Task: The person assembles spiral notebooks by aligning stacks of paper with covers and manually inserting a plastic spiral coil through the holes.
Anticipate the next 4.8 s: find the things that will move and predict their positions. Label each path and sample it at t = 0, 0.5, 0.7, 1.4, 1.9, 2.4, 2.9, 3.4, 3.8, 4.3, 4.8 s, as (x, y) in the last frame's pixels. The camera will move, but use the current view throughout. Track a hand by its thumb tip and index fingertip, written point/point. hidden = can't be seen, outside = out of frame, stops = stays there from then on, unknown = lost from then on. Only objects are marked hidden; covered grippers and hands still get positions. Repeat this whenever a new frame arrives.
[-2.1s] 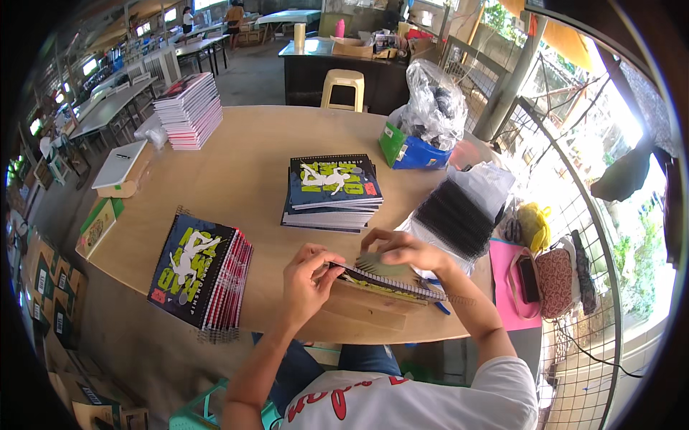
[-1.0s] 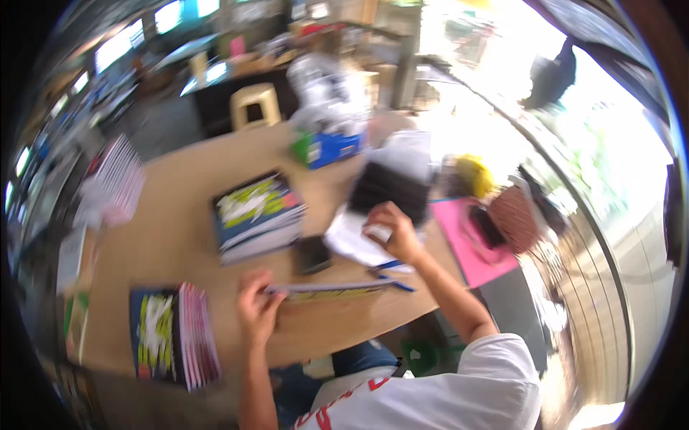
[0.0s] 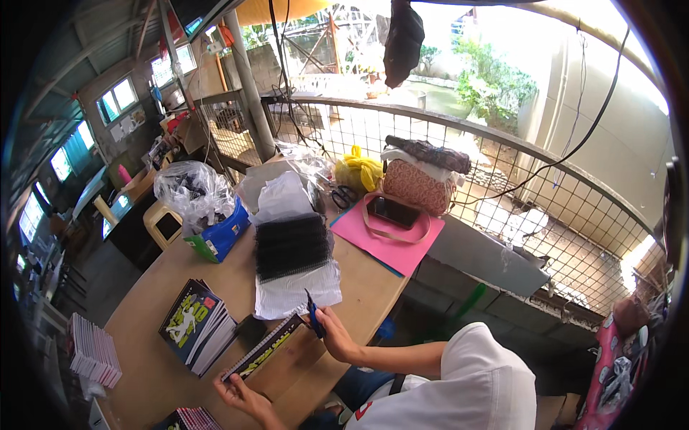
navy badminton-cover notebook: (265, 350) (249, 347) (241, 341) (240, 345) (244, 342) (269, 348) (276, 348) (276, 347) (175, 384) outside outside
blue-handled pliers: (313, 314) (313, 322) (315, 321) (324, 320) (350, 264) (201, 381) (178, 374) (303, 273) (328, 303) stops
black spiral coil: (261, 346) (244, 342) (237, 337) (236, 341) (239, 337) (258, 346) (266, 347) (261, 350) (120, 367) outside outside
wooden slotted stand: (284, 368) (284, 368) (284, 368) (284, 368) (284, 368) (284, 368) (284, 368) (284, 368) (284, 368) (270, 377) (259, 378)
left hand: (229, 374)/(224, 371) (219, 368)/(211, 364) (210, 366)/(204, 360) (202, 368)/(205, 363) (208, 362)/(205, 357) (234, 366)/(228, 363) (239, 366)/(233, 363) (251, 365)/(225, 355) (151, 411)/(137, 399) outside (178, 343)/(167, 351)
right hand: (318, 310)/(308, 314) (307, 308)/(297, 313) (305, 306)/(296, 312) (315, 302)/(305, 310) (333, 267)/(322, 259) (238, 358)/(215, 347) (216, 365)/(209, 367) (312, 275)/(307, 262) (333, 272)/(320, 250) (287, 360)/(262, 334) (279, 358)/(255, 347)

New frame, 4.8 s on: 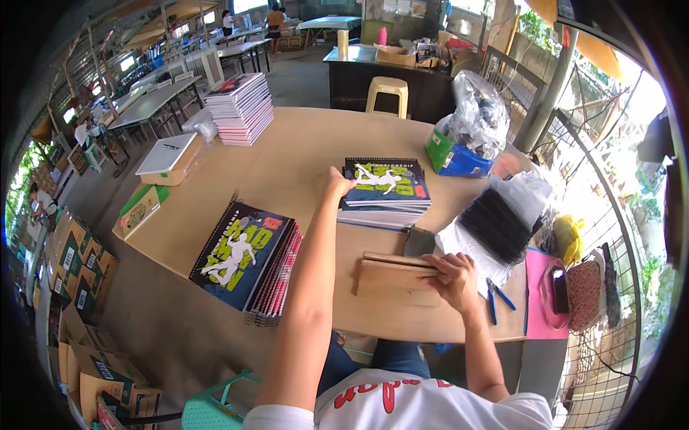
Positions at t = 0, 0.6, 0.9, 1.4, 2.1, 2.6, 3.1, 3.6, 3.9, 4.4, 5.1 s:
navy badminton-cover notebook: (385, 181) (360, 225) (391, 252) (395, 265) (393, 266) (393, 265) (395, 263) (397, 267) (398, 268) (399, 269) (404, 270)
dark green rubber pad: (420, 243) (420, 243) (420, 243) (420, 243) (420, 243) (420, 243) (420, 243) (420, 243) (420, 243) (420, 243) (459, 265)
black spiral coil: hidden hidden hidden hidden (487, 263) (487, 279) (487, 283) (487, 288) (483, 286) (482, 285) (477, 289)
wooden slotted stand: (401, 278) (421, 274) stops
left hand: (349, 180)/(330, 174) (322, 224)/(315, 215) (347, 258)/(343, 243) (437, 271)/(448, 263) (439, 275)/(445, 270) (441, 273)/(444, 269) (443, 273)/(445, 270) (442, 279)/(444, 276) (442, 280)/(445, 277) (446, 286)/(446, 275) (435, 284)/(428, 276)
right hand: (425, 283)/(425, 257) (408, 228)/(410, 220) (432, 255)/(436, 247) (460, 262)/(465, 253) (478, 259)/(472, 252) (467, 274)/(463, 268) (461, 280)/(461, 271) (452, 286)/(459, 278) (453, 285)/(459, 277) (451, 277)/(458, 264) (480, 277)/(456, 271)

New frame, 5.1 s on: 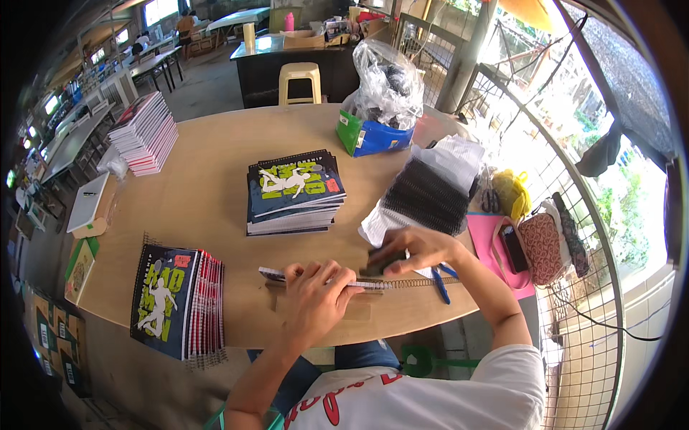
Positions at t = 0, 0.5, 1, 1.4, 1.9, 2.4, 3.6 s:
navy badminton-cover notebook: (321, 281) (321, 281) (336, 281) (351, 280) (355, 282) stops
dark green rubber pad: (383, 259) (389, 269) (367, 256) (362, 260) (366, 252) (337, 255) (327, 249)
black spiral coil: (409, 283) (404, 289) (403, 275) (382, 275) (376, 277) (377, 274) (369, 276)
left hand: (360, 288)/(348, 283) (361, 289)/(347, 267) (353, 287)/(327, 255) (347, 283)/(310, 270) (348, 283)/(312, 259) (347, 281)/(308, 253) (320, 276)/(291, 249)
right hand: (408, 270)/(381, 266) (386, 272)/(371, 259) (380, 269)/(366, 261) (373, 269)/(366, 259) (362, 259)/(353, 251) (344, 265)/(342, 253) (333, 263)/(325, 249)

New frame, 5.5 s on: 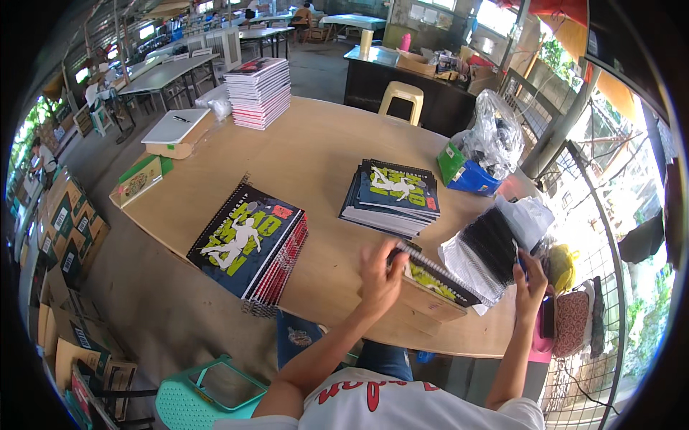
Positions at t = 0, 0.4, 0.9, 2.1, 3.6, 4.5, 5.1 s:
navy badminton-cover notebook: (433, 277) (246, 224) (246, 242) (253, 233) stops
navy badminton-cover notebook: (398, 187) (398, 187) (398, 187) (437, 206) (403, 270) (404, 269) (399, 277)
blue-handled pliers: (520, 261) (485, 305) (496, 307) (496, 307) (496, 307) (496, 307) hidden
black spiral coil: (439, 269) (277, 240) (272, 255) (279, 252) stops
black spiral coil: hidden hidden hidden hidden (488, 284) (484, 295) (479, 301)
left hand: (408, 255)/(402, 246) (306, 170)/(299, 170) (297, 209)/(297, 202) (379, 189)/(375, 177) (440, 285)/(449, 281) (448, 286)/(450, 283) (431, 300)/(447, 297)
right hand: (515, 268)/(521, 254) (482, 312)/(489, 300) (474, 308)/(488, 289) (473, 240)/(500, 210) (475, 282)/(472, 267) (464, 292)/(464, 284) (461, 303)/(458, 297)

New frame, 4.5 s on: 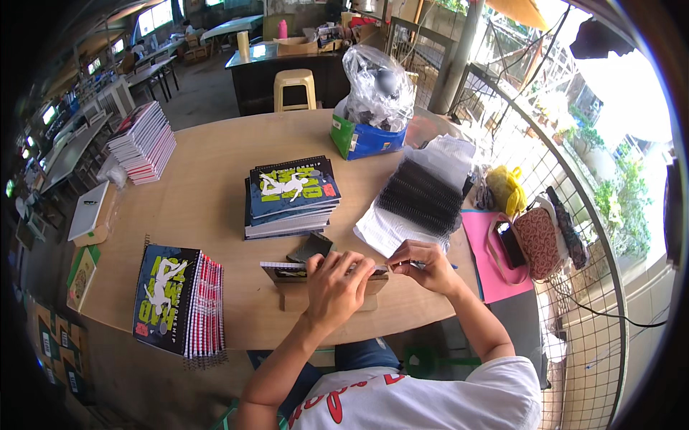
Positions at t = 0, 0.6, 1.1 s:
left hand: (370, 271)/(371, 267) (360, 291)/(374, 283) (371, 269)/(368, 264)
right hand: (394, 270)/(389, 261) (393, 283)/(386, 279) (394, 274)/(391, 261)

